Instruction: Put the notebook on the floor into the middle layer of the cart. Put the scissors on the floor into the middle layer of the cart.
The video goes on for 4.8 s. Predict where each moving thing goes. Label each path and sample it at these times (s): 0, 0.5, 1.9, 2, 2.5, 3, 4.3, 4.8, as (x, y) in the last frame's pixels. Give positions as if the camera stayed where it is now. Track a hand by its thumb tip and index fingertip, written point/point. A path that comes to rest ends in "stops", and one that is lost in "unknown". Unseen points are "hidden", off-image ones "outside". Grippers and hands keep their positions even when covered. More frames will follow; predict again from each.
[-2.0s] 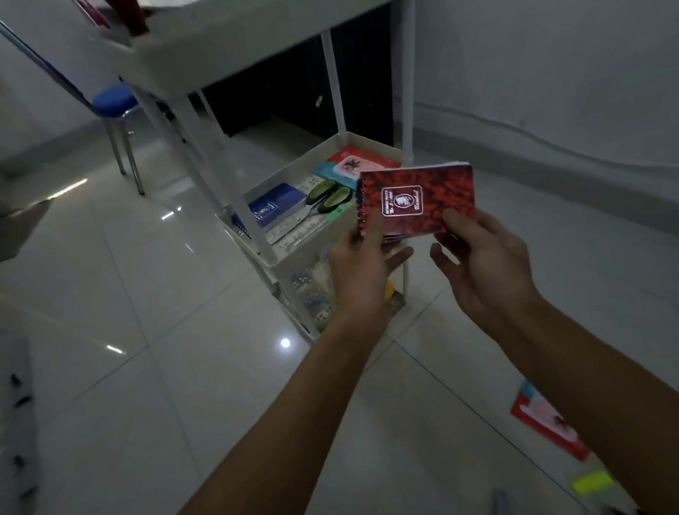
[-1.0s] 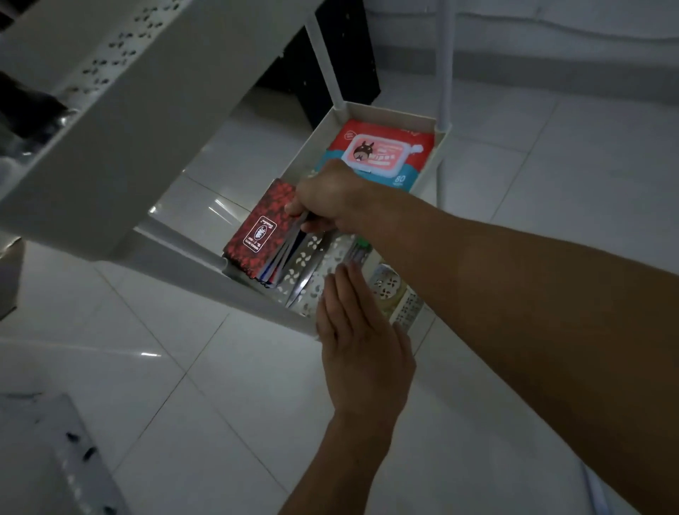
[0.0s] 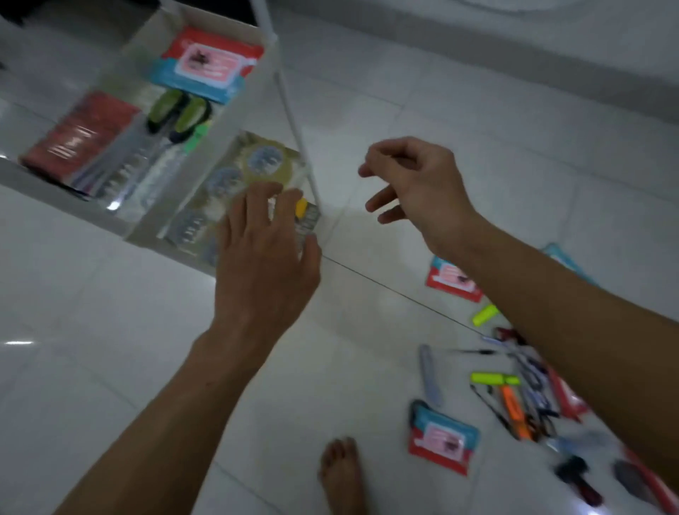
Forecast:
black and orange scissors: (536, 404) (536, 404) (546, 409) (545, 414) (490, 293) (337, 176) (140, 94) (141, 116)
left hand: (306, 238)/(292, 199) (491, 338)/(480, 317) (515, 391)/(509, 367) (526, 379)/(515, 374) (439, 290)/(445, 293) (253, 191)/(271, 176) (219, 228)/(166, 182) (217, 221)/(168, 181)
right hand: (370, 155)/(368, 156) (610, 317)/(600, 312) (548, 420)/(545, 402) (543, 415)/(541, 396) (533, 282)/(531, 264) (387, 155)/(375, 138) (154, 37)/(145, 38) (162, 67)/(163, 52)

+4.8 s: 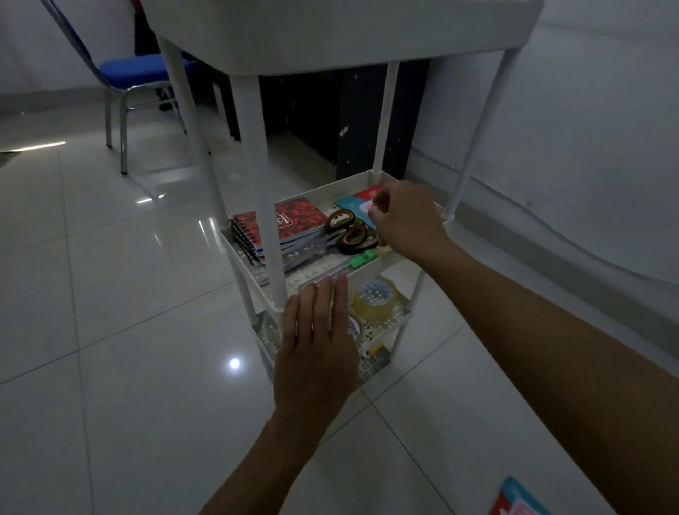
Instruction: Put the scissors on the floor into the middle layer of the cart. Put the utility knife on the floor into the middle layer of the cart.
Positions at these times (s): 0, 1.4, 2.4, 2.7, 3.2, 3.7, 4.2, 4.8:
left hand: (342, 331)/(331, 281) outside outside outside outside outside outside outside
right hand: (370, 205)/(374, 197) outside outside outside outside outside outside outside

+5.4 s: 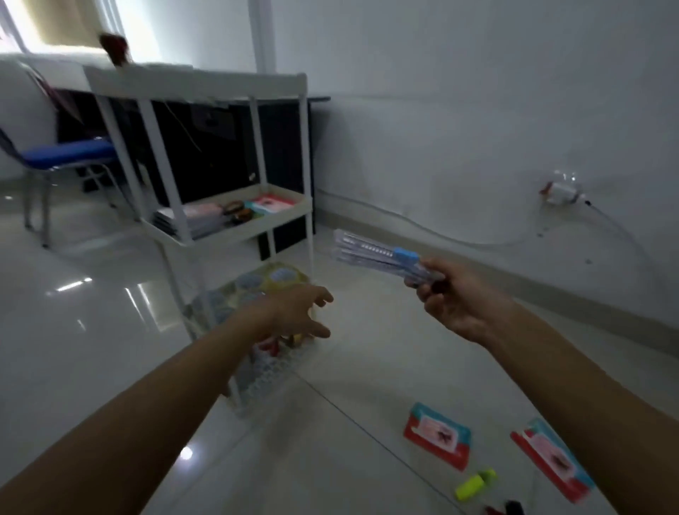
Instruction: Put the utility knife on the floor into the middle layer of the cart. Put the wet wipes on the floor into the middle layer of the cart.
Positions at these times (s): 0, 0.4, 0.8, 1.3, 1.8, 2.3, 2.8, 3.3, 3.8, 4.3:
clear utility knife with blue slider: (382, 263) (311, 208) (243, 189) (216, 225) (222, 230) (226, 225) (226, 225) hidden hidden hidden
clear utility knife with blue slider: (384, 252) (316, 202) (245, 183) (218, 220) (230, 226) (230, 221) (230, 221) hidden hidden hidden
red and teal wet wipes pack: (437, 434) (437, 434) (437, 434) (437, 434) (437, 434) (437, 434) (437, 434) (437, 434) (437, 434) (438, 452)
left hand: (334, 332)/(333, 298) (255, 250)/(244, 215) (255, 275)/(243, 238) (250, 268)/(235, 234) (250, 274)/(235, 238) (255, 283)/(240, 245) (282, 271)/(253, 236) (405, 410)/(394, 396) (444, 451)/(442, 431) (440, 453)/(439, 445)
right hand: (419, 262)/(409, 270) (346, 203)/(337, 211) (270, 177)/(268, 185) (237, 204)/(244, 212) (247, 214)/(243, 213) (292, 198)/(296, 196) (403, 285)/(401, 277) (508, 439)/(505, 430) (584, 487)/(582, 475) (563, 497)/(567, 484)

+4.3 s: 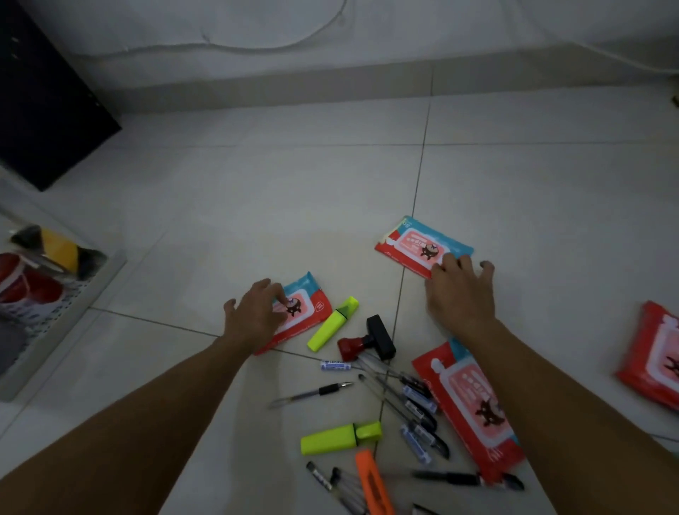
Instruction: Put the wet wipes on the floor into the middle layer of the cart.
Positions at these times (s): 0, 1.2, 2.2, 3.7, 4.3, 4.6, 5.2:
red and teal wet wipes pack: (295, 309) (249, 334) (237, 385) hidden hidden hidden hidden
red and teal wet wipes pack: (422, 247) (411, 295) (261, 297) (292, 435) hidden hidden hidden
red and teal wet wipes pack: (474, 404) (474, 404) (474, 404) (450, 357) outside outside (166, 477)
left hand: (286, 310)/(283, 301) (249, 339)/(239, 337) (163, 399)/(212, 389) (276, 463)/(288, 417) (132, 467)/outside outside (148, 502)/(167, 440)
right hand: (433, 284)/(437, 269) (418, 325)/(444, 291) (221, 255)/(238, 200) (467, 363)/(477, 318) (231, 433)/(238, 401) (213, 449)/(229, 407) (183, 403)/(215, 410)

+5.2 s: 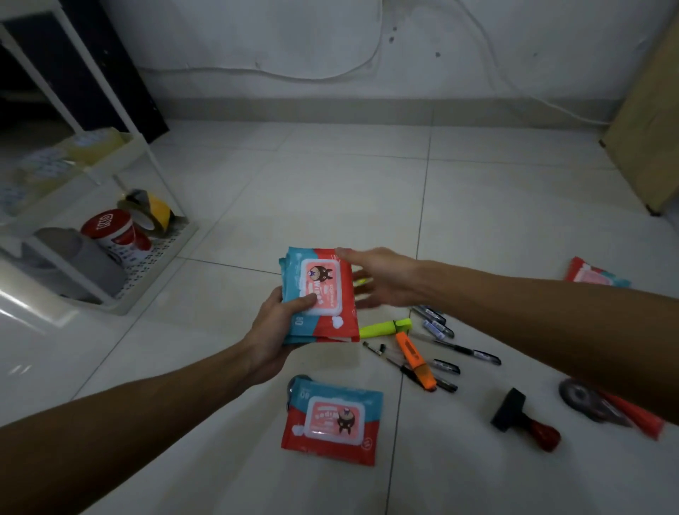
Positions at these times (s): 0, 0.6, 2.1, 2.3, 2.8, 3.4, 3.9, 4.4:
red and teal wet wipes pack: (320, 293) (286, 307) hidden hidden hidden hidden hidden hidden
red and teal wet wipes pack: (333, 422) (333, 422) (338, 297) (350, 313) (449, 307) (451, 321) (410, 325) hidden
red and teal wet wipes pack: (633, 414) (633, 414) (633, 414) (633, 414) (633, 414) (634, 374) (541, 271) (429, 302)
left hand: (319, 296)/(311, 284) (296, 312)/(294, 304) (342, 295)/(337, 290) (361, 305)/(354, 299) (463, 306)/(456, 298) (469, 318)/(459, 313) (422, 330)/(420, 320) (391, 283)/(414, 307)
right hand: (332, 255)/(333, 275) (330, 315)/(328, 322) (326, 269)/(338, 243) (341, 281)/(354, 279) (584, 323)/(606, 325) (625, 392)/(632, 372) (528, 252)/(525, 250) (405, 245)/(403, 256)

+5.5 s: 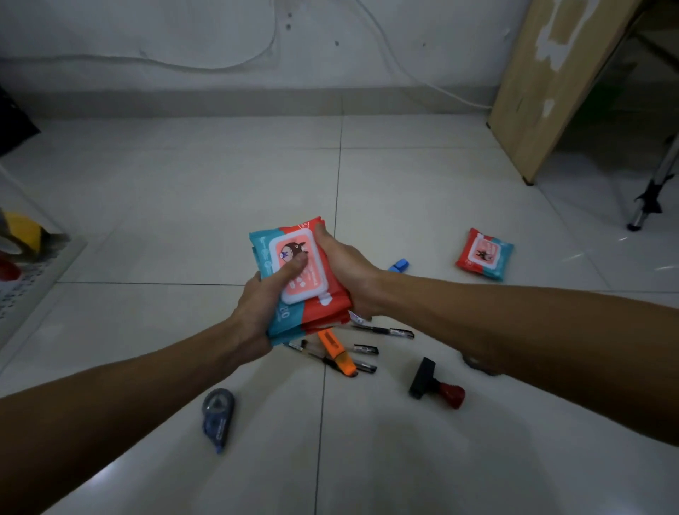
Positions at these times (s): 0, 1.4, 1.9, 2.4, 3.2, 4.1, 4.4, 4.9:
red and teal wet wipes pack: (298, 272) (283, 303) hidden hidden hidden hidden hidden hidden
red and teal wet wipes pack: (485, 254) (352, 202) (227, 332) (194, 358) (190, 301) outside hidden hidden
left hand: (309, 257)/(308, 265) (289, 292)/(290, 300) (235, 311)/(259, 326) (209, 317)/(262, 342) (183, 269)/(231, 292) (23, 116)/(41, 137) outside unknown
right hand: (317, 221)/(292, 259) (366, 200)/(385, 180) (239, 276)/(240, 273) (223, 286)/(227, 277) (246, 266)/(264, 280) (22, 82)/(89, 106) outside outside

